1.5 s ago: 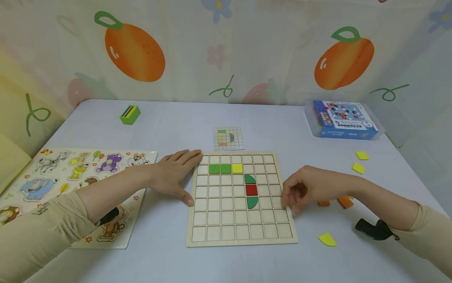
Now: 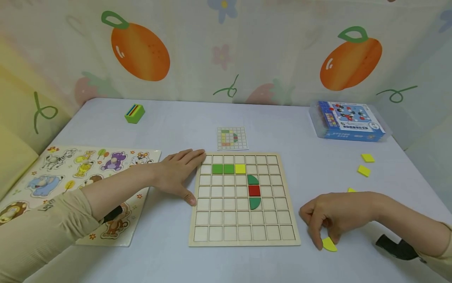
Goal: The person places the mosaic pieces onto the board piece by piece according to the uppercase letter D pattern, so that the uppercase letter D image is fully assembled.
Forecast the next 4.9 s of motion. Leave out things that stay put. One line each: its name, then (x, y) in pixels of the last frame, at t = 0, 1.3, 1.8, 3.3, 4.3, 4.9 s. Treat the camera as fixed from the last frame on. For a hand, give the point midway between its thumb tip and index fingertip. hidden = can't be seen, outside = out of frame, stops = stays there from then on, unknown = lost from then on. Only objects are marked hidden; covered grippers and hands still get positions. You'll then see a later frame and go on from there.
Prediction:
yellow quarter-circle tile: (329, 244) (270, 203) (247, 208) (243, 217) stops
right hand: (322, 247) (261, 206) (243, 205) (246, 201) (311, 194) (318, 204)

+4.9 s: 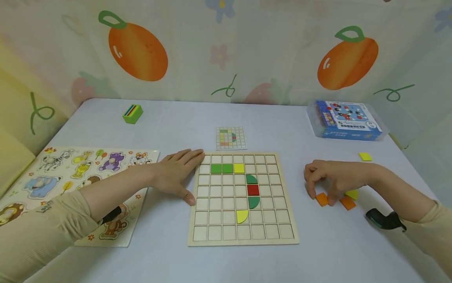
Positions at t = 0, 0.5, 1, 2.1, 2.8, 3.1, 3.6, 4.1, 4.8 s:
orange square tile: (323, 200) (314, 189) (290, 181) (224, 201) (229, 215) stops
right hand: (316, 202) (307, 195) (283, 184) (218, 198) (222, 212) (223, 215) (222, 214) (237, 194) (309, 179)

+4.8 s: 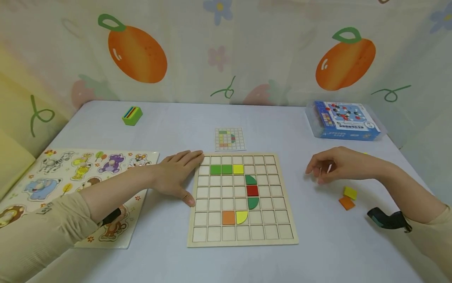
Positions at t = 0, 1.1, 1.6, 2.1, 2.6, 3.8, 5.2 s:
orange square tile: (347, 203) (345, 200) (328, 191) (285, 188) (246, 190) (215, 214) (215, 218)
right hand: (307, 179) (336, 202) (320, 194) (278, 190) (239, 191) (207, 212) (230, 173)

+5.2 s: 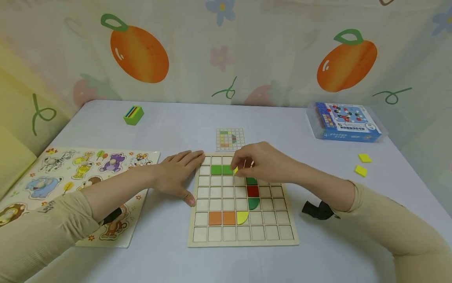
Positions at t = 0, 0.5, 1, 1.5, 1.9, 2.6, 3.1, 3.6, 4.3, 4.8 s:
yellow square tile: (365, 158) (365, 158) (365, 158) (365, 158) (365, 158) (366, 157) (366, 158) (356, 153) (278, 155) (238, 179)
right hand: (231, 173) (289, 146) (333, 147) (351, 152) (356, 156) (354, 158) (356, 159) (346, 153) (272, 155) (232, 177)

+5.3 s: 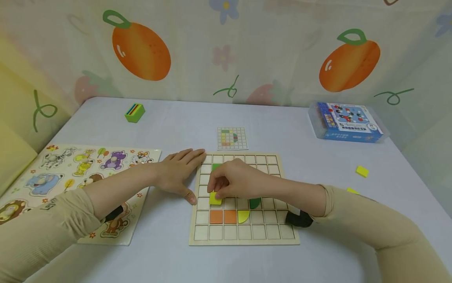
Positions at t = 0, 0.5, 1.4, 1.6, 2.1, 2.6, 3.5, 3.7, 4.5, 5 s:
yellow square tile: (362, 171) (362, 171) (362, 171) (362, 171) (362, 171) (362, 171) (362, 171) (362, 171) (362, 169) (341, 159)
right hand: (210, 196) (211, 200) (212, 195) (220, 180) (273, 159) (325, 155) (352, 169) (354, 171) (355, 171) (331, 158)

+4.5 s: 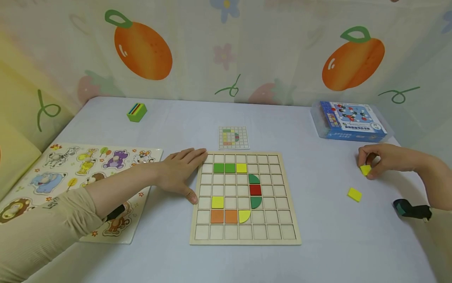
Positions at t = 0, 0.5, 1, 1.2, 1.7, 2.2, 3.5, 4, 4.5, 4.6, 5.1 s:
yellow square tile: (365, 169) (344, 159) (283, 164) (262, 173) (228, 182) (219, 188) stops
right hand: (358, 171) (333, 158) (277, 164) (255, 172) (221, 182) (213, 184) (240, 174) (288, 168) (328, 176) (335, 181) (346, 193)

